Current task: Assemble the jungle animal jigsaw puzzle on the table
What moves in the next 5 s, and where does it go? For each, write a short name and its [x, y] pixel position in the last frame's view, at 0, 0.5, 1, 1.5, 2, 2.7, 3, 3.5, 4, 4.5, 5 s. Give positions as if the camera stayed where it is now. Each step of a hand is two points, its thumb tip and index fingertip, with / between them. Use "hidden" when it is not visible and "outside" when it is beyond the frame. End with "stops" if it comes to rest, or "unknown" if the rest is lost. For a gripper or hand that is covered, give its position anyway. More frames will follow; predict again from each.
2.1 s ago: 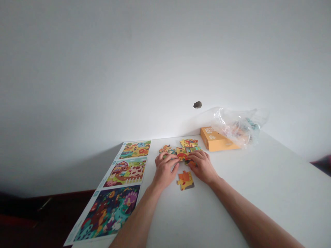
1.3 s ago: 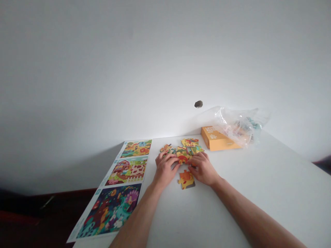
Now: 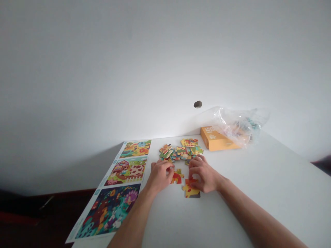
lion paws and grass puzzle piece: hidden hidden hidden hidden hidden [189, 156] [190, 155] [183, 160] [173, 156] [174, 159] [181, 165]
left hand: [172, 169]/[175, 169] [167, 164]/[172, 164] [170, 162]/[175, 165] [178, 172]/[183, 172] [187, 182]/[192, 178] [186, 182]/[190, 178] [178, 165]/[181, 166] [177, 160]/[176, 152] [171, 157]/[170, 149] [175, 160]/[171, 152] [179, 169]/[179, 159]
right hand: [193, 186]/[191, 182] [193, 163]/[196, 162] [190, 152]/[191, 154] [192, 149]/[192, 143] [193, 149]/[192, 146] [191, 155]/[190, 152] [188, 159]/[188, 151] [180, 167]/[179, 155] [195, 153]/[187, 147] [191, 160]/[186, 156] [185, 166]/[182, 157]

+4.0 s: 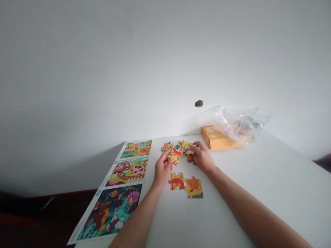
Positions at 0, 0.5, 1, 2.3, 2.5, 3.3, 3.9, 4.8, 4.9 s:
lion paws and grass puzzle piece: [175, 156] [175, 158] [183, 165] [187, 173] [187, 174] [188, 175] [182, 193] [179, 197] [180, 197]
left hand: [172, 157]/[171, 149] [177, 160]/[172, 151] [181, 169]/[181, 159] [177, 171]/[181, 168] [175, 169]/[181, 167] [175, 171]/[183, 168] [176, 168]/[182, 166] [179, 171]/[183, 172] [180, 171]/[184, 172]
right hand: [196, 152]/[188, 147] [193, 159]/[188, 156] [187, 166]/[183, 157] [190, 169]/[185, 162] [189, 170]/[188, 161] [193, 183]/[187, 170] [187, 202]/[180, 185] [182, 206]/[178, 190] [182, 196]/[178, 187]

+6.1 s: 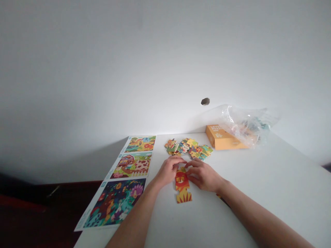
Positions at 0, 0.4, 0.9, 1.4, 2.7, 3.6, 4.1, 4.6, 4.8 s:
right hand: [189, 178]/[187, 178] [189, 178]/[189, 179] [190, 178]/[189, 180] [186, 184]/[180, 182] [185, 187]/[180, 185] [187, 187]/[185, 189] [188, 188]/[186, 189] [188, 200]/[182, 184] [190, 207]/[182, 184]

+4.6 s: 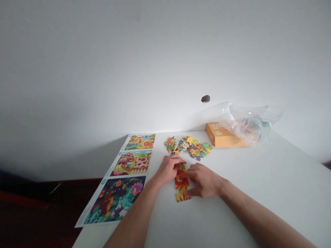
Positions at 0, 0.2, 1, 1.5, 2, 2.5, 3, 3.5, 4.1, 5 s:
lion body corner puzzle piece: hidden hidden hidden [225, 194] [224, 190] [198, 175] [198, 174] [197, 176] [199, 181] [199, 183]
left hand: [178, 164]/[186, 164] [179, 164]/[187, 164] [178, 162]/[185, 161] [179, 165]/[186, 165] [180, 167]/[186, 162] [181, 167]/[187, 165] [183, 170]/[188, 164] [183, 170]/[188, 165] [183, 169]/[187, 165] [185, 175]/[188, 166]
right hand: [188, 197]/[182, 182] [189, 204]/[181, 181] [188, 201]/[183, 179] [193, 190]/[188, 167] [224, 191]/[222, 176] [197, 172]/[203, 168] [198, 181]/[199, 168] [202, 182]/[194, 170] [203, 189]/[197, 174] [198, 194]/[196, 176]

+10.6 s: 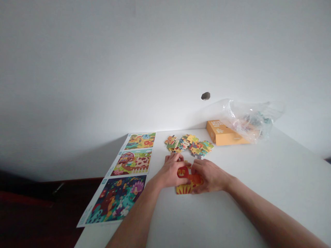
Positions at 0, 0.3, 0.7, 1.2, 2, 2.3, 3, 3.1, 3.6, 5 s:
green foliage puzzle piece: [207, 145] [207, 145] [207, 145] [206, 146] [206, 145] [204, 147] [203, 145] [202, 145] [197, 148] [191, 152]
left hand: [189, 183]/[191, 166] [191, 185]/[191, 167] [181, 162]/[186, 159] [174, 157]/[174, 151] [175, 157]/[177, 154] [180, 160]/[182, 158] [181, 161]/[183, 158] [182, 161]/[183, 158] [184, 162]/[184, 152] [183, 157]/[180, 145]
right hand: [194, 194]/[194, 176] [196, 160]/[195, 154] [195, 163]/[193, 159] [196, 158]/[197, 142] [200, 149]/[203, 144] [203, 152]/[202, 143] [203, 147]/[204, 146] [201, 151]/[203, 147] [197, 155]/[199, 148] [195, 161]/[190, 153]

